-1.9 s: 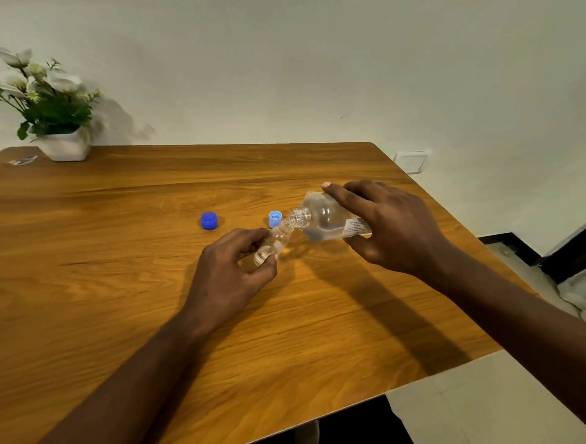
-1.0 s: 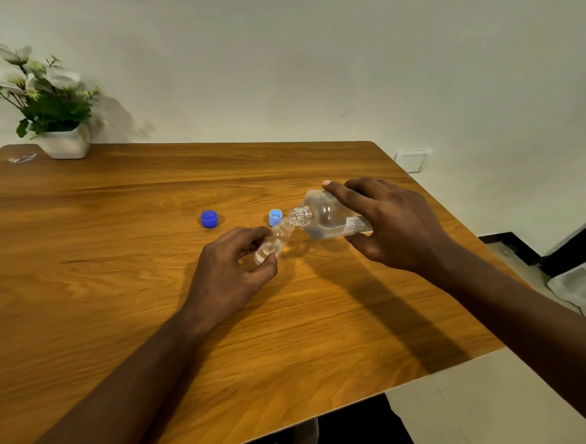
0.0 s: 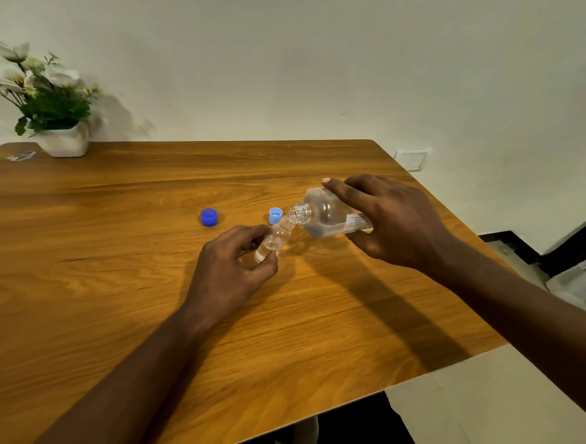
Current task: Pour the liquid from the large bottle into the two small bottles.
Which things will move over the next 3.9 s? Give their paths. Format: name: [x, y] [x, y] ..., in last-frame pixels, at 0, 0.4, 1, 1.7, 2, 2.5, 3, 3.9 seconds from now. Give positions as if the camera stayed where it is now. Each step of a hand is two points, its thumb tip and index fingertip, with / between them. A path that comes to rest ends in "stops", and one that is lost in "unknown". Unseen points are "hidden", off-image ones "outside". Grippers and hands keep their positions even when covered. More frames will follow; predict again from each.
right hand: [347, 230]/[329, 178] [347, 231]/[329, 178] [347, 231]/[329, 178] [345, 230]/[328, 177] [345, 230]/[327, 178] [345, 230]/[328, 177] [345, 229]/[327, 176] [337, 241]/[327, 184]

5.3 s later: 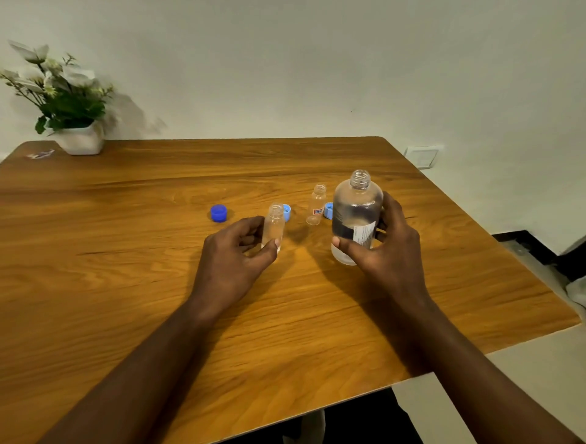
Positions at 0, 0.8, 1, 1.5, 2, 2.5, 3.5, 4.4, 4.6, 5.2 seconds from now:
large clear plastic bottle: [356, 220] [374, 220] [374, 219] [374, 219] [374, 219] [374, 219] [374, 219] [359, 214] [350, 219] [344, 222]
small clear bottle: [273, 228] [275, 233] [271, 233] [241, 223] stops
small clear bottle with sticker: [317, 205] [317, 205] [317, 205] [317, 205] [317, 205] [317, 205] [318, 203] [284, 240] stops
left hand: [280, 243]/[272, 214] [280, 246]/[275, 221] [276, 243]/[270, 220] [246, 231]/[237, 214] [247, 233]/[227, 214] [306, 243]/[298, 221] [322, 209]/[306, 197] [289, 253]/[279, 227] [289, 254]/[282, 228] [290, 255]/[285, 228]
right hand: [331, 241]/[369, 188] [346, 236]/[392, 191] [363, 237]/[411, 198] [389, 235]/[406, 215] [338, 261]/[341, 256] [369, 249]/[368, 254] [383, 242]/[380, 238] [338, 229]/[373, 184] [337, 243]/[360, 188] [345, 244]/[348, 190]

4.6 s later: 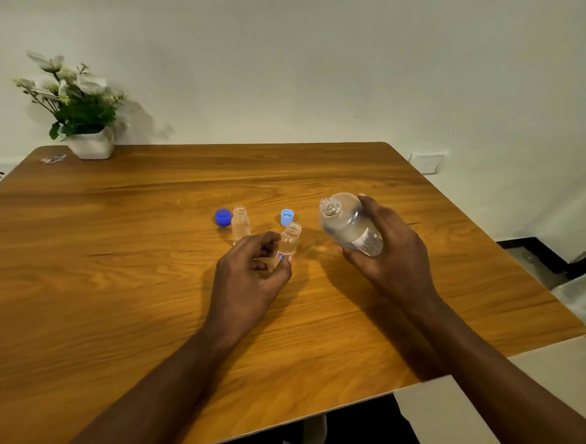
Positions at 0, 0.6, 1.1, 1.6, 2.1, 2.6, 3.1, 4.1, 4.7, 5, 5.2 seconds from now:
right hand: [339, 248]/[362, 194] [346, 249]/[350, 196] [350, 246]/[348, 194] [352, 244]/[347, 192] [351, 242]/[345, 190] [352, 240]/[344, 189] stops

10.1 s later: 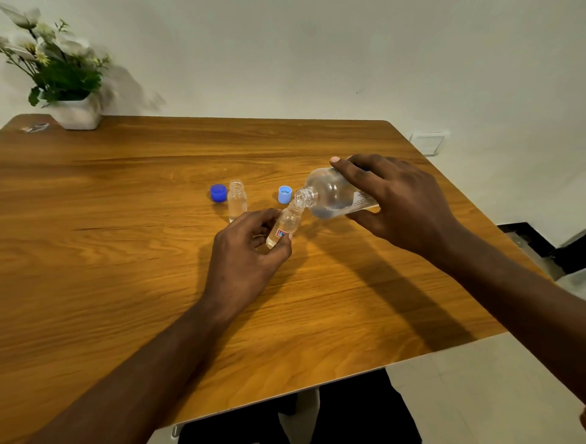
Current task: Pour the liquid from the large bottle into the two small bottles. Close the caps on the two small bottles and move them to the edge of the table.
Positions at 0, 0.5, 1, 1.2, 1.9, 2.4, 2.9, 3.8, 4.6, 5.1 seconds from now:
large clear plastic bottle: [339, 192] [339, 192] [338, 192] [338, 193] [337, 192] [338, 192] [337, 194] [362, 194] [400, 189] [402, 186]
right hand: [347, 208]/[339, 158] [345, 208]/[338, 157] [345, 208]/[337, 157] [345, 208]/[337, 156] [344, 209]/[336, 156] [345, 208]/[337, 156] [344, 212]/[338, 157] [343, 214]/[370, 163] [376, 199]/[414, 166] [375, 230]/[386, 211]

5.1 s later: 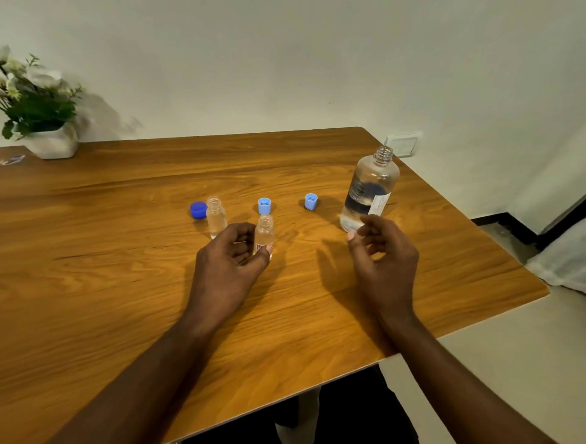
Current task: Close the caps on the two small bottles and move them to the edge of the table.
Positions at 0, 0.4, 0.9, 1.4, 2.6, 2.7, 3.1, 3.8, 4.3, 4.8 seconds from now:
light blue bottle cap: [310, 201] [310, 201] [304, 199] [300, 230] [278, 224] stops
right hand: [349, 233]/[359, 215] [302, 209]/[311, 198] [304, 201]/[315, 189] [295, 234]/[303, 215] [284, 228]/[274, 206] [280, 228]/[275, 206] [289, 221]/[279, 205] [284, 222]/[289, 220] [285, 218]/[284, 213] [287, 216]/[285, 212]

